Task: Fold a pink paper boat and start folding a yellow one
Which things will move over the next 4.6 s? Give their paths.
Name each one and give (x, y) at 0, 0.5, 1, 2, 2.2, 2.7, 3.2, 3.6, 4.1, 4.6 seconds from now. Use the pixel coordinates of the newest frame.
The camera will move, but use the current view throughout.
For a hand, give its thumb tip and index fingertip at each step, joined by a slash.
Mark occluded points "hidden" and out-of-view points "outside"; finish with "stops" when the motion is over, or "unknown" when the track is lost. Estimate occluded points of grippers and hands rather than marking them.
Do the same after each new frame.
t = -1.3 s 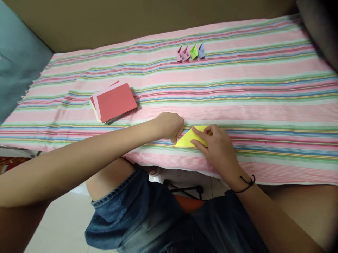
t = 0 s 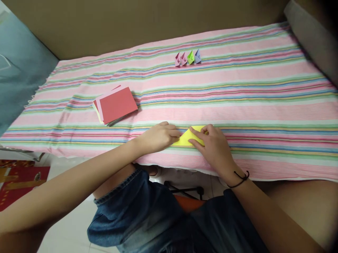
yellow folded paper: (190, 137) (190, 138) (194, 136) (197, 133) (196, 129) (188, 137) stops
left hand: (177, 141)/(178, 142) (168, 150)/(166, 155) (186, 134)/(193, 131) (191, 135)/(191, 126) (183, 127)/(186, 130) (188, 156)/(187, 145) (186, 142)/(184, 143) (186, 142)/(194, 134) (185, 149)/(191, 134) (187, 145)/(189, 138)
right hand: (192, 139)/(190, 127) (192, 139)/(190, 127) (203, 132)/(196, 126) (207, 130)/(207, 115) (208, 138)/(198, 135) (196, 147)/(193, 146) (199, 139)/(198, 138) (198, 139)/(200, 137) stops

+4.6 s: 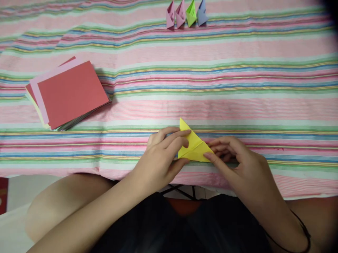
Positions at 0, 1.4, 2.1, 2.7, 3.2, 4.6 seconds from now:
left hand: (189, 159)/(191, 149) (188, 154)/(198, 142) (191, 154)/(197, 143) (192, 154)/(194, 140) (175, 151)/(186, 151) (177, 164)/(192, 150)
right hand: (207, 152)/(208, 144) (211, 150)/(210, 144) (210, 151)/(210, 145) (211, 151)/(199, 140) stops

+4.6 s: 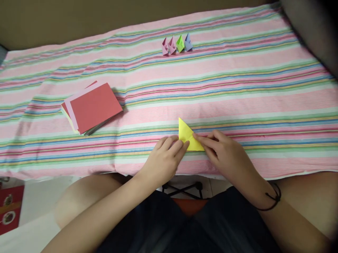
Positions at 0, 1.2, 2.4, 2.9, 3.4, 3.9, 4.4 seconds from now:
yellow folded paper: (189, 138) (191, 139) (192, 140) (193, 140) (193, 139) (191, 137) (176, 153)
left hand: (178, 156)/(190, 143) (187, 144)/(195, 136) (182, 144)/(194, 137) (182, 144)/(194, 137) (181, 144)/(194, 137) (191, 146)/(187, 143) (184, 144)/(170, 139)
right hand: (204, 143)/(194, 136) (205, 152)/(201, 144) (197, 165)/(193, 149) (211, 165)/(206, 149) unknown

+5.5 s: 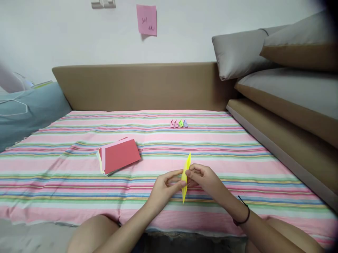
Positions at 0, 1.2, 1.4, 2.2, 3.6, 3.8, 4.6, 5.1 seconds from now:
yellow folded paper: (185, 177) (181, 179) (178, 187) (174, 185) (184, 188) (185, 190) (186, 191) (191, 184)
left hand: (187, 182)/(186, 171) (178, 180)/(185, 171) (177, 179)/(180, 171) (177, 179)/(176, 173) (186, 183)/(178, 172) (187, 184)/(181, 174) (187, 183)/(184, 182) (191, 190)/(189, 175)
right hand: (184, 173)/(186, 175) (183, 180)/(186, 183) (184, 186)/(186, 188) (186, 187)/(178, 171) (192, 182)/(187, 180) (191, 185)/(187, 180) (192, 184)/(190, 185) (198, 174)/(198, 178)

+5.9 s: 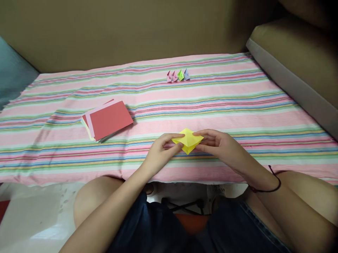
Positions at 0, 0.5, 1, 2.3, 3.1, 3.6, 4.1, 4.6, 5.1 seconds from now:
left hand: (183, 144)/(185, 137) (188, 143)/(191, 144) (187, 142)/(191, 138) (184, 149)/(192, 140) (188, 173)/(194, 162) (191, 170)/(194, 160) (193, 170)/(194, 157) (195, 170)/(194, 157) (196, 173)/(194, 157)
right hand: (195, 146)/(192, 135) (201, 148)/(201, 141) (199, 154)/(192, 155) (196, 159)/(192, 156) (199, 163)/(189, 159) (202, 156)/(193, 154) (197, 144)/(190, 141) (198, 140)/(190, 137) (199, 141)/(188, 140)

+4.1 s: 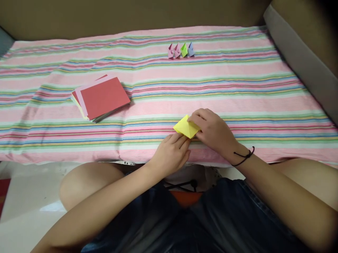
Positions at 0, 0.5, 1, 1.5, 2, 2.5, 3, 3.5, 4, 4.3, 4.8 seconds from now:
right hand: (197, 126)/(189, 122) (198, 122)/(190, 119) (199, 123)/(188, 122) (193, 129)/(186, 127) (190, 127)/(186, 123) (194, 124)/(189, 122) (190, 127)/(185, 124) (190, 125)/(183, 120) (193, 127)/(186, 129) (193, 126)/(187, 125) (194, 127)/(186, 124)

